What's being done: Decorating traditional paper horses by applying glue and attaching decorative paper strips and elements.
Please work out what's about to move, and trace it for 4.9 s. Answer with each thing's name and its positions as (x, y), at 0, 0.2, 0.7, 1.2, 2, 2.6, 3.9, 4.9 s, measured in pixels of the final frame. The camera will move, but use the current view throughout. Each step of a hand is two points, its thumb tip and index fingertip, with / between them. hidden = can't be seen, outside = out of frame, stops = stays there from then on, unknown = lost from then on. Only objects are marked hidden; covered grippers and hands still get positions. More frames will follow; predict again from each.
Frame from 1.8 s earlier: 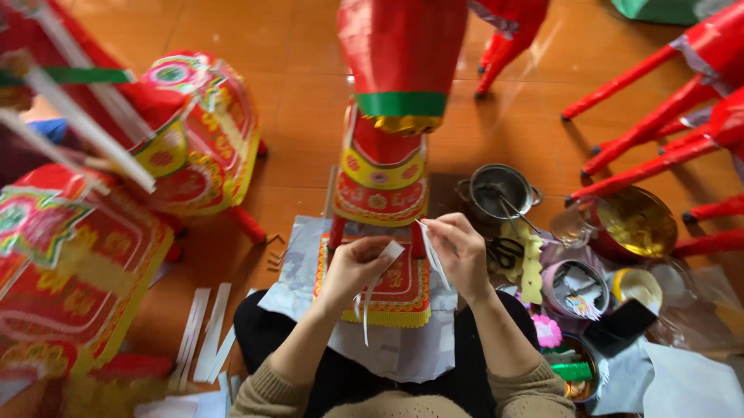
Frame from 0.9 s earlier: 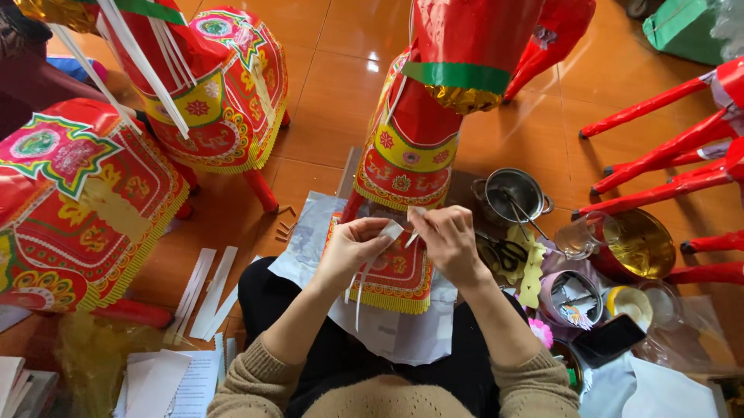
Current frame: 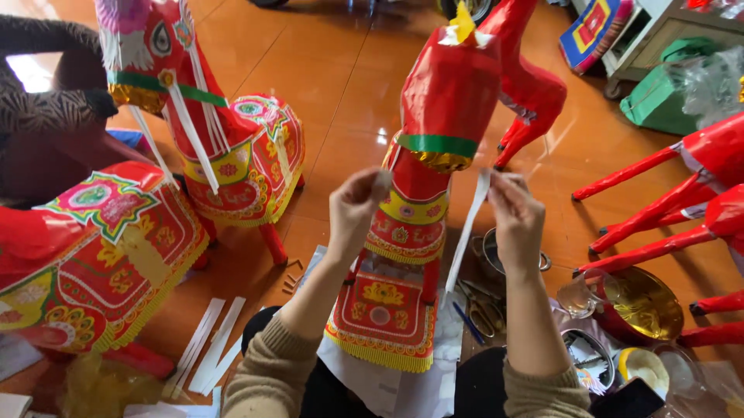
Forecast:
white fringed paper strip: (382, 186) (390, 146) (395, 175) (400, 204) (396, 190) (397, 188) (394, 196) (394, 196)
white fringed paper strip: (467, 230) (468, 200) (462, 203) (443, 201) (441, 199) (447, 200) stops
left hand: (386, 184)/(383, 169) (391, 142)/(385, 128) (404, 149)/(411, 128) (403, 158)/(409, 130) (393, 150)/(411, 131) (400, 162)/(418, 134) (391, 169)/(396, 140) (415, 334)/(419, 330)
right hand: (487, 192)/(484, 178) (488, 162)/(486, 148) (487, 159)/(488, 142) (482, 158)/(484, 142) (481, 145)/(487, 136) (491, 162)/(485, 143) (491, 178)/(489, 156) outside

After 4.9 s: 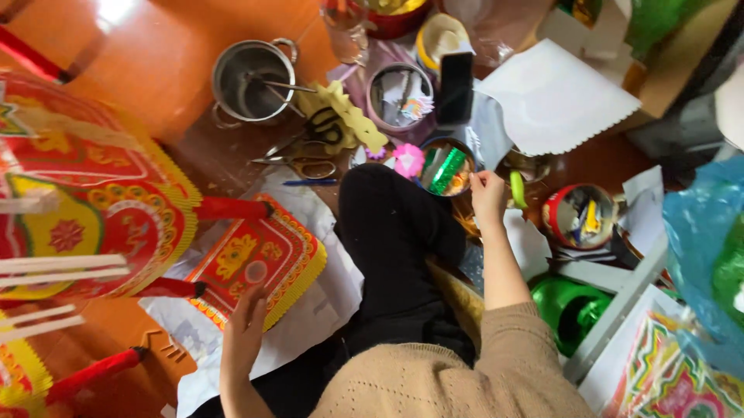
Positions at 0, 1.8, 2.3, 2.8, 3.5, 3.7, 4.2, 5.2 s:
small paper flower cutout: hidden (276, 303) (272, 309) (269, 309) (269, 308) (274, 308) (281, 300) (183, 386)
left hand: (262, 302)/(264, 287) (273, 299)/(275, 299) (273, 306)/(271, 303) (266, 306)/(268, 304) (266, 311)/(268, 305) (271, 308)/(270, 303) (277, 302)/(276, 296) (185, 388)/(182, 386)
right hand: (472, 174)/(474, 181) (324, 272)/(300, 266) unknown

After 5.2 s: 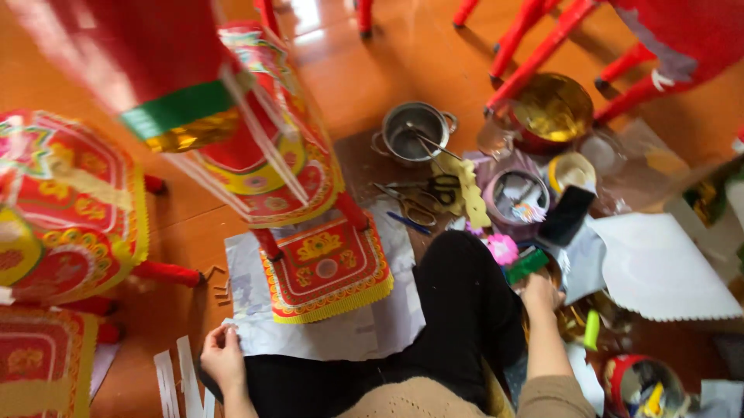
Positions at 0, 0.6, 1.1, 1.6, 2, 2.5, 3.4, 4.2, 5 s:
small paper flower cutout: (229, 325) (227, 325) (225, 331) (228, 328) (226, 326) (231, 314) (232, 312) (289, 251) (280, 260)
small paper flower cutout: hidden hidden hidden hidden hidden (406, 149) (394, 139) (291, 249) (291, 256)
left hand: (229, 328)/(228, 325) (230, 331)/(231, 327) (232, 334)/(231, 332) (235, 331)/(234, 328) (231, 332)/(233, 327) (234, 319)/(236, 316) (235, 315)/(237, 311) (277, 264)/(282, 244) (279, 272)/(275, 253)

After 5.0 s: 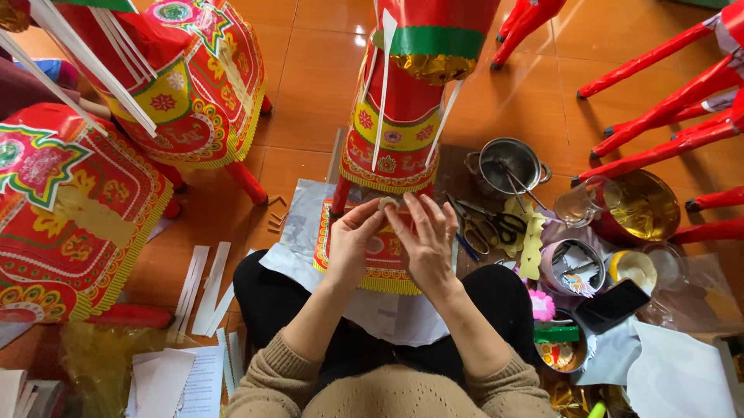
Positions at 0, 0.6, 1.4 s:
small paper flower cutout: (387, 204) (352, 105) hidden
small paper flower cutout: (402, 204) (496, 109) hidden
left hand: (383, 213)/(384, 198) (348, 131)/(346, 100) (394, 70)/(393, 20)
right hand: (417, 229)/(383, 207) (493, 133)/(496, 105) (493, 68)/(498, 31)

